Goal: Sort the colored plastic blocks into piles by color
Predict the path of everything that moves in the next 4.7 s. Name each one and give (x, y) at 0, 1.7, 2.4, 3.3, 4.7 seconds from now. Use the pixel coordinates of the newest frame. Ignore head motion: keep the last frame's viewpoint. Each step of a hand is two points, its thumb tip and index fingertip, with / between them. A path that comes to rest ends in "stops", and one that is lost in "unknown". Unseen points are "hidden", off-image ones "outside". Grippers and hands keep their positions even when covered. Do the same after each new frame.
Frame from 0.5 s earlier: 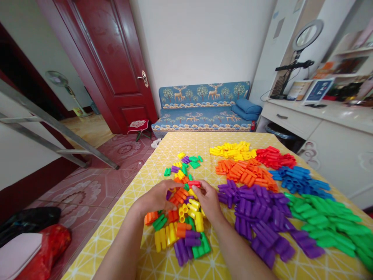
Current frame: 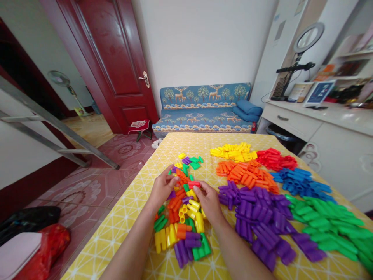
red plastic block: (194, 185) (287, 158) hidden hidden hidden
left hand: (179, 177)/(174, 165) (185, 189)/(190, 183) (185, 189)/(190, 182) (189, 193)/(191, 187) (189, 192)/(192, 186)
right hand: (195, 187)/(191, 185) (290, 158)/(291, 158) (201, 187)/(197, 180) (192, 198)/(192, 190) (192, 198)/(192, 188)

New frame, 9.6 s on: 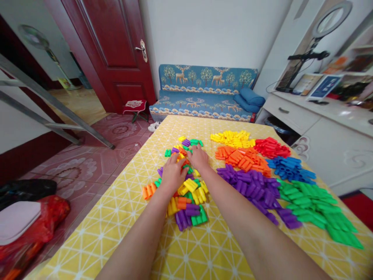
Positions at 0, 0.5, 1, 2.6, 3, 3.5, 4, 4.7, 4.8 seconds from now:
yellow plastic block: hidden (195, 184) (193, 180) (238, 137) hidden hidden hidden hidden hidden
left hand: (187, 167)/(187, 161) (186, 168)/(186, 160) (186, 168)/(186, 160) (186, 168)/(187, 160) (186, 168)/(186, 161) (155, 154)/(157, 153) (183, 167)/(179, 158) (184, 166)/(187, 167) (185, 166)/(187, 168)
right hand: (189, 152)/(192, 150) (196, 175)/(196, 167) (194, 186)/(191, 178) (240, 129)/(240, 128) (202, 185)/(198, 178) (194, 188)/(198, 176) (193, 184)/(196, 167) (194, 177)/(190, 171) (194, 178)/(188, 173)

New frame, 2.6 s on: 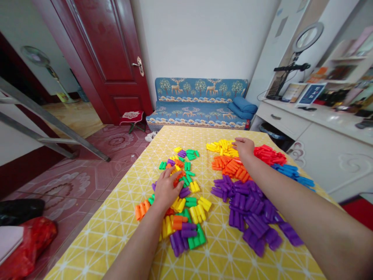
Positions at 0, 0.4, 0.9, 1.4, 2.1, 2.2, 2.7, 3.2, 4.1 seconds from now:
purple plastic block: hidden hidden hidden (186, 188) (188, 187) (188, 188) (192, 186) (259, 185) hidden
left hand: (181, 181)/(182, 173) (181, 181)/(182, 173) (148, 168)/(150, 167) (178, 180)/(175, 170) (179, 180)/(182, 181) (179, 179)/(182, 182) (182, 175)/(180, 184) (182, 175)/(180, 184) (183, 179)/(182, 186)
right hand: (234, 138)/(234, 137) (198, 200)/(194, 192) (190, 204)/(194, 189) (190, 198)/(192, 179) (190, 191)/(185, 184) (189, 192)/(184, 187) (191, 190)/(189, 181) (255, 183)/(254, 179) (210, 204)/(202, 191)

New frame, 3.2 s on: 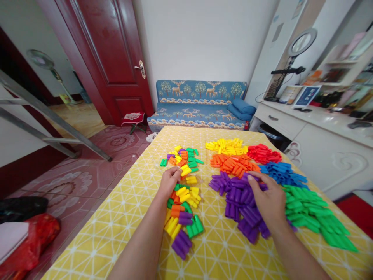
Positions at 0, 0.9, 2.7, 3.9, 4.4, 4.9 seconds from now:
green plastic block: hidden hidden hidden (176, 183) (184, 187) (186, 186)
purple plastic block: hidden hidden hidden (177, 176) (187, 180) (189, 178)
left hand: (182, 170)/(180, 179) (183, 174)/(182, 181) (186, 170)/(187, 178) (174, 162)/(184, 169) (181, 162)/(197, 166) (188, 170)/(199, 170)
right hand: (250, 177)/(249, 174) (208, 196)/(200, 184) unknown

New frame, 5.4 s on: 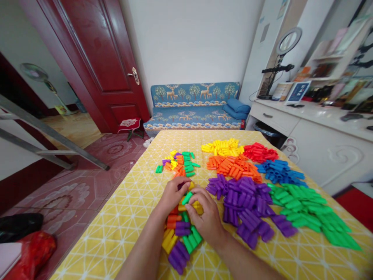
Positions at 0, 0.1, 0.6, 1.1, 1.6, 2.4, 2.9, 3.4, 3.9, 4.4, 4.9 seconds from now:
green plastic block: (187, 198) (188, 200) (293, 187) hidden hidden hidden hidden hidden hidden hidden hidden
yellow plastic block: hidden hidden hidden hidden (191, 196) (189, 198) (193, 188) (194, 189) (220, 192) (306, 223) (302, 236)
left hand: (190, 183)/(193, 181) (192, 187)/(195, 184) (191, 188)/(195, 184) (192, 187)/(194, 184) (190, 189)/(193, 184) (185, 182)/(188, 181) (192, 186)/(192, 183) (192, 186)/(192, 192) stops
right hand: (190, 205)/(190, 205) (192, 205)/(195, 203) (297, 187)/(301, 185) (317, 228)/(316, 223) (247, 213)/(241, 207) (194, 206)/(187, 193) (194, 193)/(194, 186) (196, 193)/(198, 185) (227, 194)/(226, 188) (309, 223)/(315, 220) (303, 219)/(307, 211)

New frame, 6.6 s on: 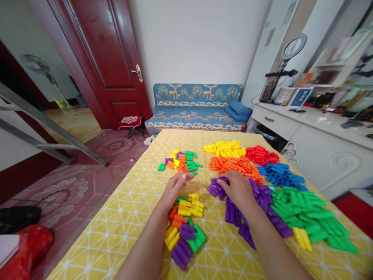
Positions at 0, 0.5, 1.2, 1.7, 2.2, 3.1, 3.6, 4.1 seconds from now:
yellow plastic block: (197, 208) (197, 208) (196, 197) (199, 190) (199, 188) (197, 187) (196, 181) (238, 139)
left hand: (185, 175)/(193, 177) (190, 177)/(195, 180) (189, 176)/(194, 179) (196, 187)/(197, 180) stops
right hand: (219, 180)/(220, 178) (218, 180)/(218, 175) (197, 202)/(188, 189) (197, 193)/(193, 182) (200, 192)/(193, 183) (195, 193)/(196, 179) (196, 189)/(197, 178) (235, 143)/(239, 140)

